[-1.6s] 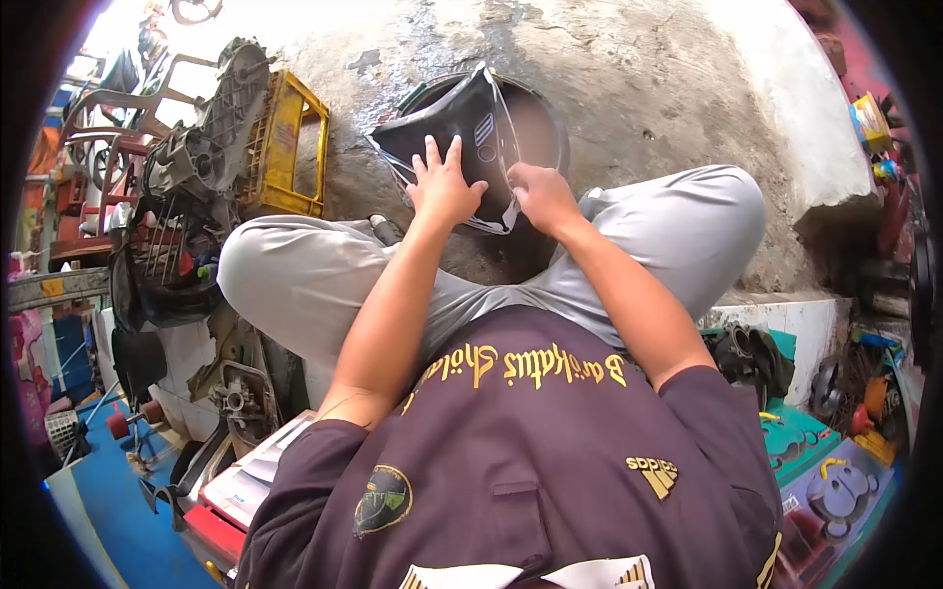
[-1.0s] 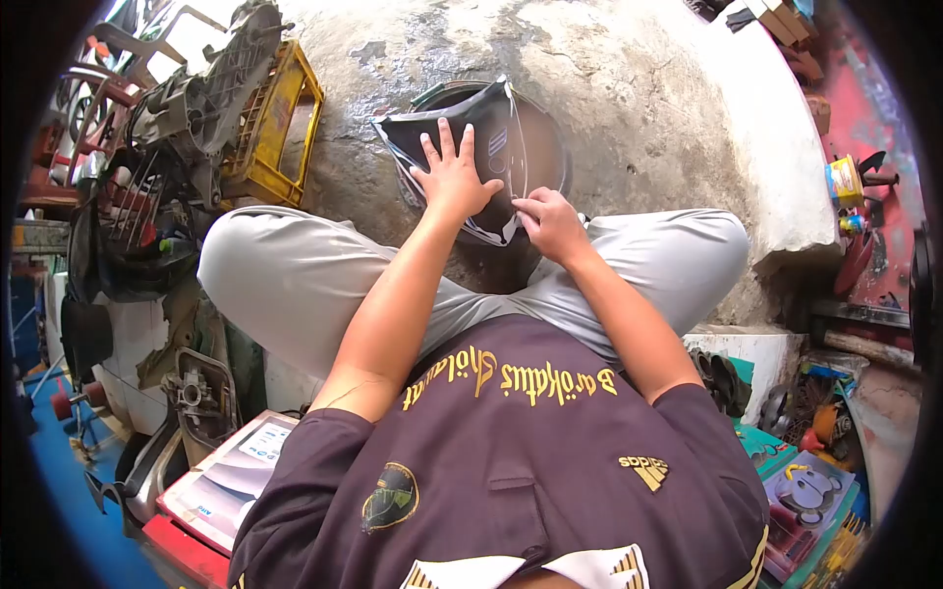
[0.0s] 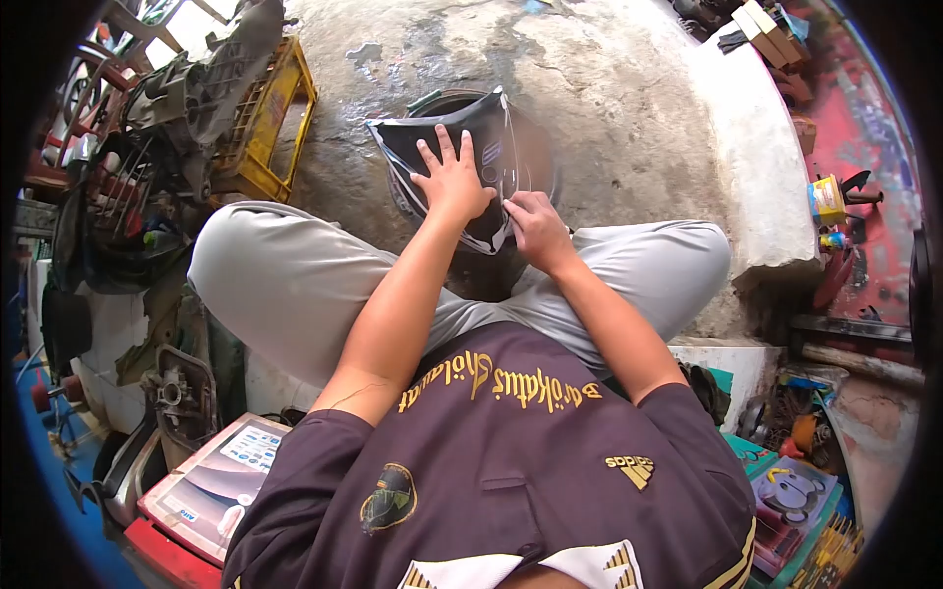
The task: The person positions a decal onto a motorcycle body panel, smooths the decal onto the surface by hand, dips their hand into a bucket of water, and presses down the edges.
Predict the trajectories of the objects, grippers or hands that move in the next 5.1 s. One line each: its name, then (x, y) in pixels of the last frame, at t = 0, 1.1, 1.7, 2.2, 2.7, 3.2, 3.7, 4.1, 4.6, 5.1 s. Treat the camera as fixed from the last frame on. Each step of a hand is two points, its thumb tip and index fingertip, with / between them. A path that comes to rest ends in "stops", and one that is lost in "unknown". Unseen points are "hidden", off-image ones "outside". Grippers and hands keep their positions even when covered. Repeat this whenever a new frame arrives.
right hand: (515, 219)/(508, 201) (504, 195)/(524, 169) (506, 199)/(519, 171) (503, 190)/(529, 165) (500, 193)/(522, 172) (513, 201)/(506, 187) (516, 219)/(504, 196) (524, 234)/(507, 206) (524, 237)/(507, 202) (517, 223)/(503, 189)

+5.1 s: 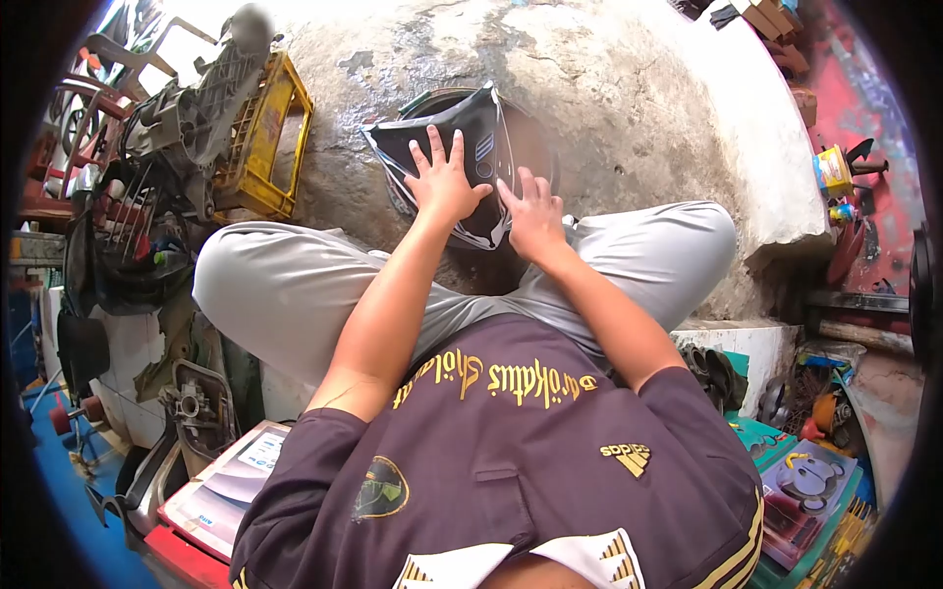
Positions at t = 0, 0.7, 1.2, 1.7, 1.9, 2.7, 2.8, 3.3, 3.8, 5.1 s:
right hand: (516, 216)/(500, 183) (520, 231)/(506, 196) (512, 148)/(504, 119) (506, 147)/(502, 121) (512, 137)/(501, 109) (509, 159)/(503, 135) (511, 194)/(502, 165) (503, 163)/(502, 134) (511, 189)/(503, 155) (518, 187)/(503, 155)

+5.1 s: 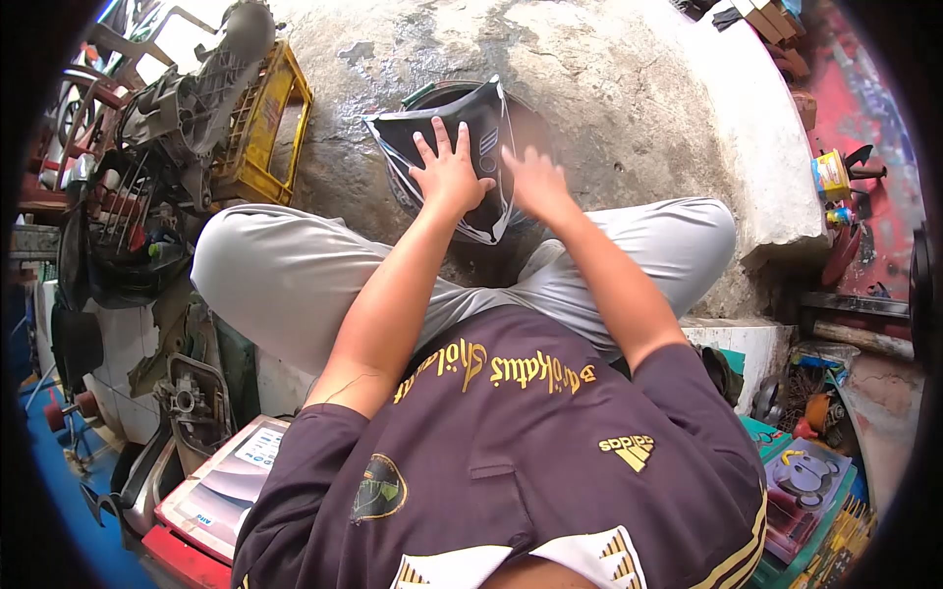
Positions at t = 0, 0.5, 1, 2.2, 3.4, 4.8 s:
right hand: (521, 182)/(506, 149) (517, 151)/(507, 122) (523, 231)/(507, 195) (515, 153)/(503, 111) (525, 240)/(503, 199) (524, 208)/(505, 171)

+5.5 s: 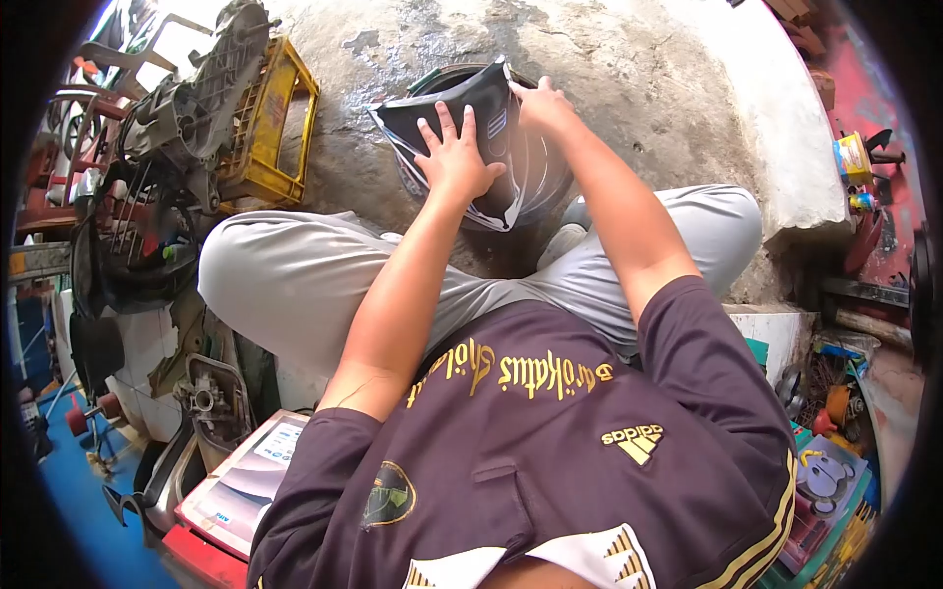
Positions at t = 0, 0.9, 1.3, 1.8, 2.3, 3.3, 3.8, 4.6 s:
black triangular motorcycle body panel: (458, 131) (459, 132) (458, 133) (458, 134) (431, 149) (419, 138) (418, 147) (412, 157)
right hand: (534, 122)/(511, 85) (530, 129)/(514, 91) (540, 160)/(525, 130) (518, 111)/(517, 112) (473, 136)/(484, 118) (491, 192)/(492, 183) (506, 215)/(504, 209) (517, 215)/(515, 210)

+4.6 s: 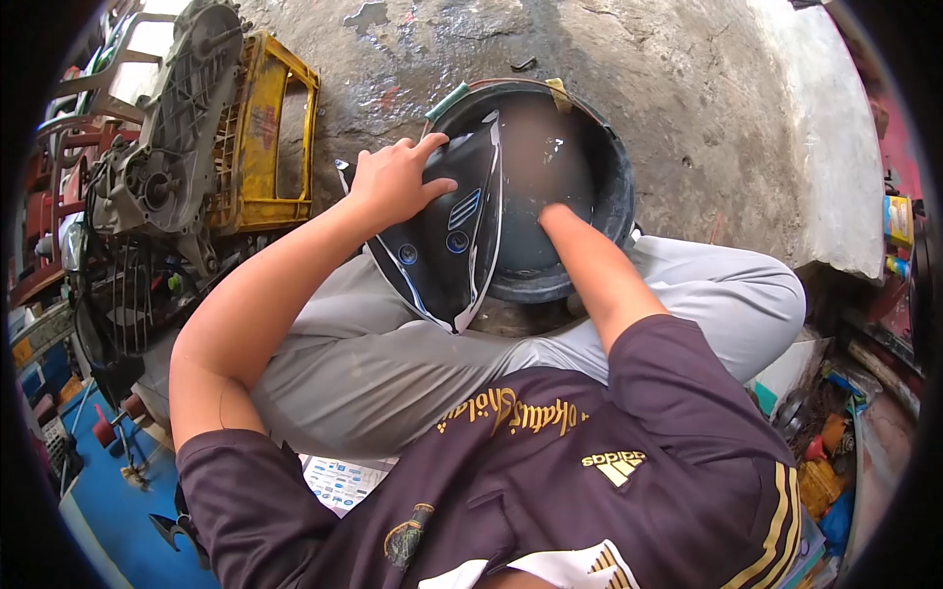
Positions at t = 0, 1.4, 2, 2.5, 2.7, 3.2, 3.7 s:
black triangular motorcycle body panel: (438, 215) (502, 184) (499, 167) (506, 179) (512, 176) (515, 186) (517, 193)
left hand: (450, 185)/(440, 142) (519, 139)/(480, 102) (498, 144)/(485, 87) (491, 193)/(527, 128) (490, 184)/(525, 119) (477, 165)/(517, 113) (492, 200)/(540, 161)
right hand: (552, 242)/(549, 232) (601, 168)/(584, 147) (592, 159)/(586, 139) (576, 152)/(577, 143) (573, 151)/(574, 142) (580, 182)/(574, 178) (582, 195)/(583, 188)

